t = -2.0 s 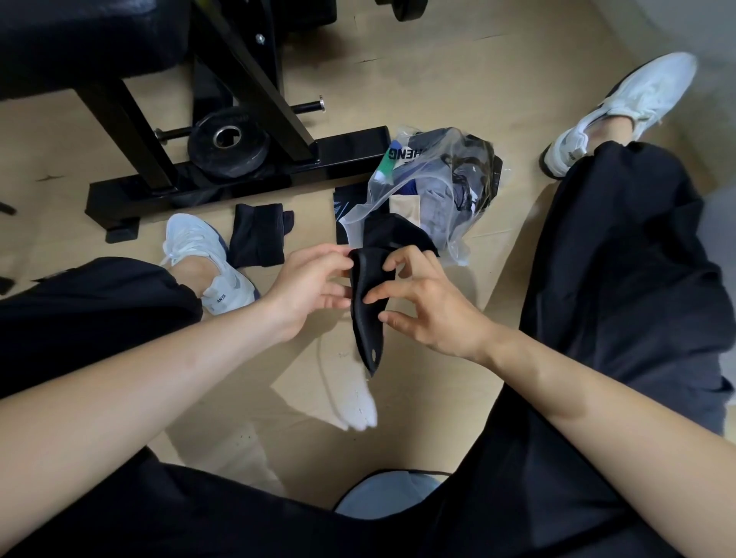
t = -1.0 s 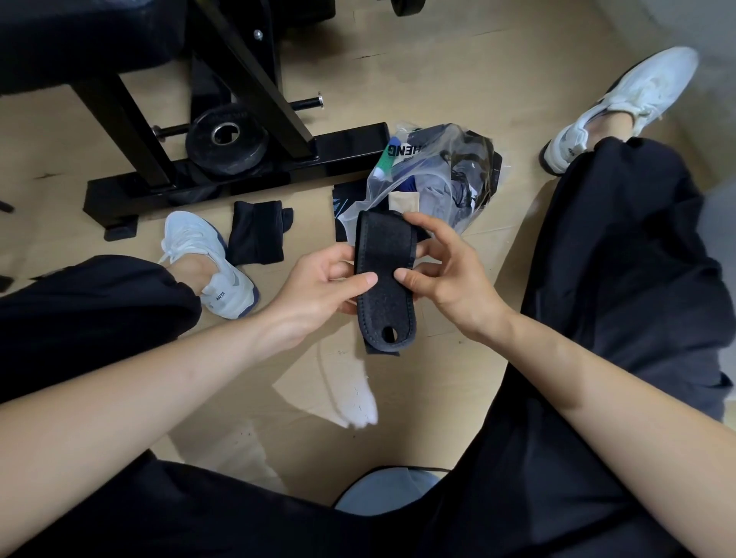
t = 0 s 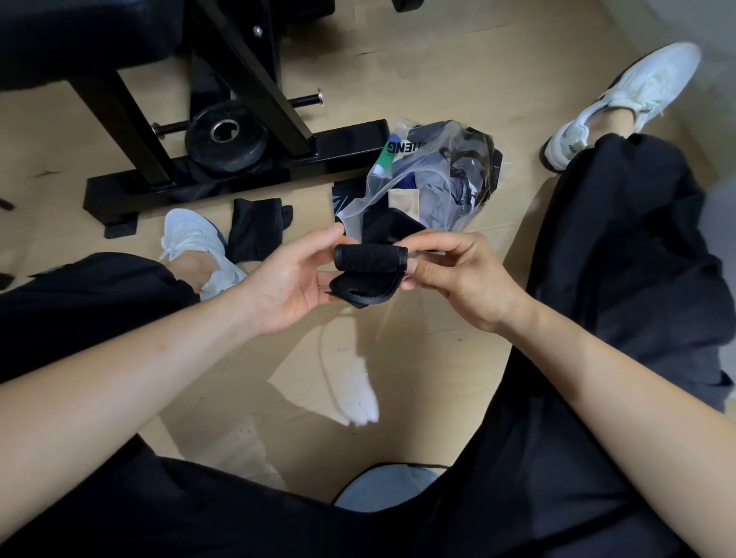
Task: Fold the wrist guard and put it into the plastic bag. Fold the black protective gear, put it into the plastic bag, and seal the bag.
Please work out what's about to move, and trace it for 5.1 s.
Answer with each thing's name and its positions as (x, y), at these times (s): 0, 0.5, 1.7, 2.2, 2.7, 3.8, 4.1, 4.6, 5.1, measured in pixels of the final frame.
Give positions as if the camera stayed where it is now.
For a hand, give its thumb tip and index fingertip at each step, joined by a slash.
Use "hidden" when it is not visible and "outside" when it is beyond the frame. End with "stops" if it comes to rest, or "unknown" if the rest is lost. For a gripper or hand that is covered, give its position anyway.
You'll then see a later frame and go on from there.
black wrist guard strap: (370, 272) (368, 283) (395, 240) (438, 203) (438, 207) (368, 216) stops
black sleeve with blue pattern: (346, 196) (346, 196) (346, 196) (346, 196) (346, 196) (346, 196) (346, 196) (340, 204) (285, 254)
translucent plastic zip bag: (430, 184) (430, 184) (432, 172) (427, 177) (427, 181) (415, 186) (415, 186) (419, 195) (416, 197)
left hand: (344, 233)/(365, 253) (353, 277)/(363, 252) (389, 246)/(383, 218) (430, 211)/(433, 187) (443, 222)/(450, 197) (357, 225)/(359, 238) (341, 222)/(331, 228) (325, 220)/(318, 227) (288, 216)/(297, 209)
right hand: (406, 265)/(396, 247) (405, 264)/(390, 251) (443, 231)/(428, 196) (457, 215)/(445, 158) (456, 209)/(451, 152) (430, 208)/(427, 197) (377, 236)/(375, 192) (411, 242)/(419, 215) (414, 247)/(417, 226)

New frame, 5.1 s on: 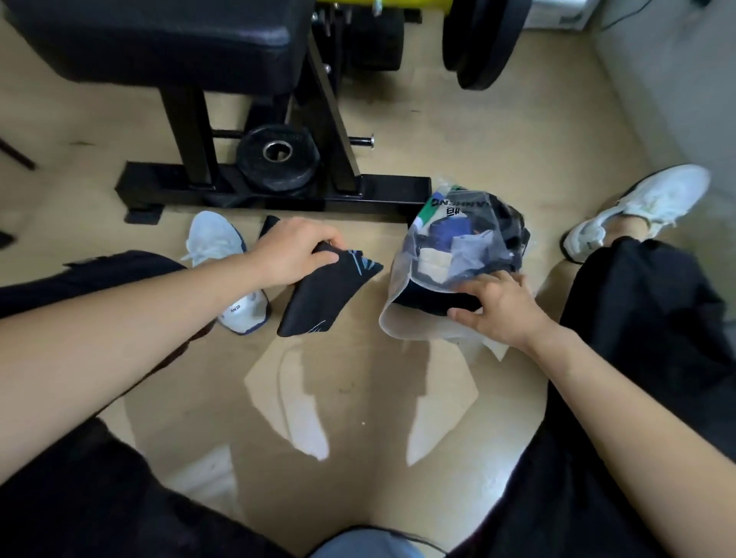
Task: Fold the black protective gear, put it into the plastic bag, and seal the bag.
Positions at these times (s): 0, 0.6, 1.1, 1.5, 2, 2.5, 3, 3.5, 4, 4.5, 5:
black sleeve with blue pattern: (327, 292) (421, 311) (549, 222) (541, 250) (547, 233) (518, 273) (503, 285) (468, 239) (501, 222) (515, 224) (525, 227)
translucent plastic zip bag: (455, 262) (501, 328) stops
left hand: (334, 253)/(343, 249) (350, 260)/(352, 247) (430, 223)/(431, 220) (441, 168)/(432, 175) (530, 194)/(531, 191) (503, 228)/(556, 216) (474, 289)/(486, 247) (454, 185)/(457, 180) (474, 229)/(472, 203) (476, 244)/(505, 186) (465, 232)/(486, 220)
right hand: (448, 311)/(452, 290) (446, 230)/(453, 236) (684, 119)/(688, 139) (678, 217)/(679, 226) (583, 173)/(587, 179) (545, 231)/(553, 208) (520, 254)/(518, 238) (508, 237)/(544, 166) (518, 235)/(543, 184) (505, 236)/(536, 187) (534, 233)/(564, 166)

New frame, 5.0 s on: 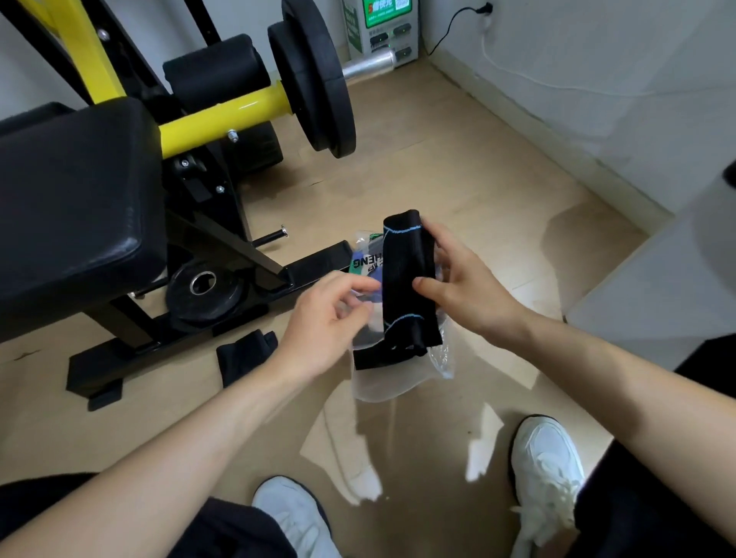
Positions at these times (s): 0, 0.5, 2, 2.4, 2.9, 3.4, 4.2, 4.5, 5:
black sleeve with blue pattern: (408, 282) (430, 332) (427, 239) (412, 259) (399, 259) hidden hidden hidden hidden
black brace with green stripes: (245, 357) (245, 357) (245, 357) (245, 357) (245, 357) (245, 357) (249, 363) (250, 370) (264, 348)
translucent plastic zip bag: (397, 345) (397, 345) (402, 278) (399, 282) (381, 287) (359, 335) (361, 325) (364, 328) (383, 347)
left hand: (365, 306)/(378, 288) (361, 363)/(371, 343) (383, 235)/(389, 188) (374, 247)/(384, 203) (361, 249)/(363, 204) (310, 335)/(315, 307) (251, 385)/(242, 388) (235, 341)/(226, 358) (234, 291)/(239, 299)
right hand: (420, 281)/(412, 220) (441, 328)/(415, 313) (452, 263)/(419, 237) (404, 294)/(407, 274) (401, 325)/(404, 307) (364, 329)/(352, 306) (348, 340)/(339, 324) (323, 336)/(316, 306) (283, 343)/(274, 303)

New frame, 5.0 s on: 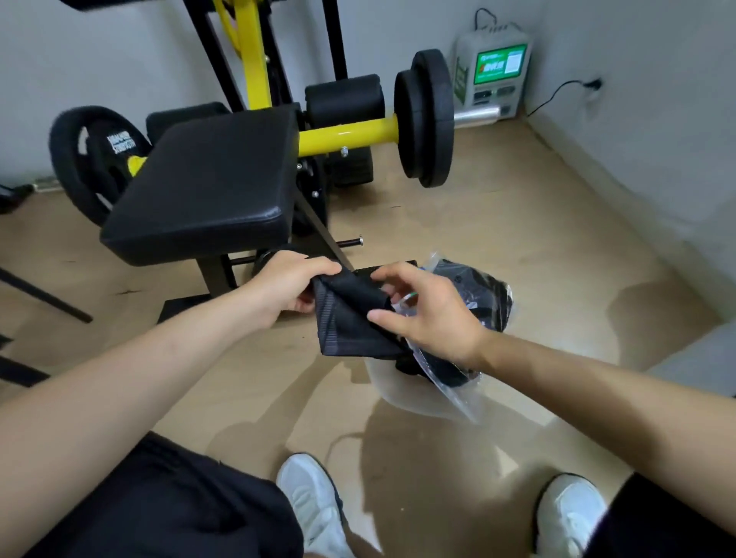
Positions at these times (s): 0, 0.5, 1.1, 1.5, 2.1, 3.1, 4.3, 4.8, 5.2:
black brace with green stripes: (354, 316) (422, 320) (507, 300) (533, 303) (503, 290) (507, 317) (465, 314) (504, 308) (495, 310)
left hand: (340, 267)/(339, 275) (415, 272)/(408, 283) (470, 344)/(457, 311) (439, 327)/(420, 331) (412, 256)/(411, 270) (479, 297)/(497, 297) (453, 285)/(450, 267) (480, 313)/(485, 295) (484, 300)/(489, 283)
right hand: (372, 316)/(372, 282) (430, 332)/(435, 301) (519, 248)/(512, 239) (583, 226)/(567, 225) (579, 258)/(585, 263) (480, 307)/(496, 298) (511, 313)/(490, 285) (513, 273)/(503, 264) (516, 290)/(508, 266)

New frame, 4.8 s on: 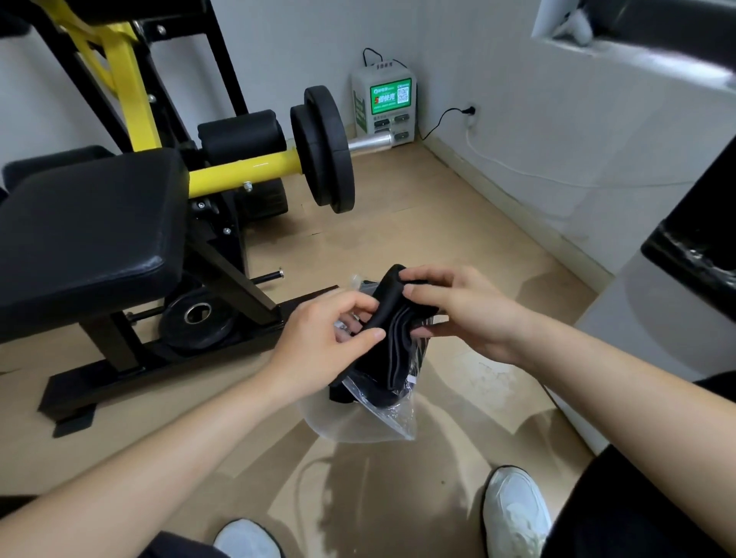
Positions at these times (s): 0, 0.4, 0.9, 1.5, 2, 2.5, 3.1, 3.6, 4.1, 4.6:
black brace with green stripes: (389, 328) (378, 332) (357, 344) (261, 389) (263, 419) (291, 435) (299, 433) (353, 349) (344, 311) (375, 310)
translucent plastic zip bag: (366, 380) (366, 380) (366, 380) (355, 362) (348, 359) (360, 352) (351, 351) (365, 347) (362, 324) (356, 325)
left hand: (379, 334)/(381, 315) (375, 322)/(380, 304) (368, 373)/(376, 315) (275, 408)/(275, 360) (280, 433)/(288, 387) (303, 453)/(316, 408) (313, 449)/(323, 403) (356, 367)/(351, 325) (356, 324)/(330, 287) (389, 332)/(365, 293)
right hand: (401, 291)/(395, 282) (408, 306)/(398, 284) (398, 309)/(389, 291) (361, 407)/(334, 376) (368, 359)/(365, 343) (366, 374)/(355, 348) (404, 331)/(373, 320) (416, 308)/(373, 289) (410, 315)/(380, 266) (410, 315)/(379, 264)

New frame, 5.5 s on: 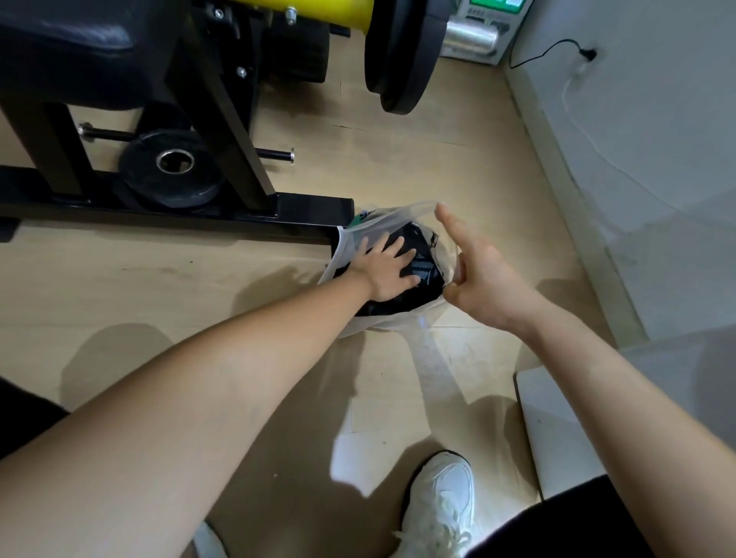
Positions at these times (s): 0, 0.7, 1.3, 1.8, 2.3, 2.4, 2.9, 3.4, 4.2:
translucent plastic zip bag: (389, 272) (382, 283) (434, 321) (446, 347) (454, 325) (457, 328) (466, 350) (465, 354) (461, 354)
left hand: (420, 274)/(411, 246) (405, 332)/(405, 335) (470, 266)/(464, 268) (519, 290)/(502, 287) (417, 239)/(407, 243) (421, 245)/(413, 249) (441, 287)/(454, 250) (398, 257)/(417, 227) (488, 302)/(472, 296)
right hand: (449, 285)/(443, 207) (454, 294)/(445, 238) (472, 278)/(472, 285) (499, 296)/(497, 303) (567, 272)/(568, 291) (563, 280)/(566, 279) (493, 296)/(493, 302) (491, 307)/(491, 312) (491, 301)/(490, 306)

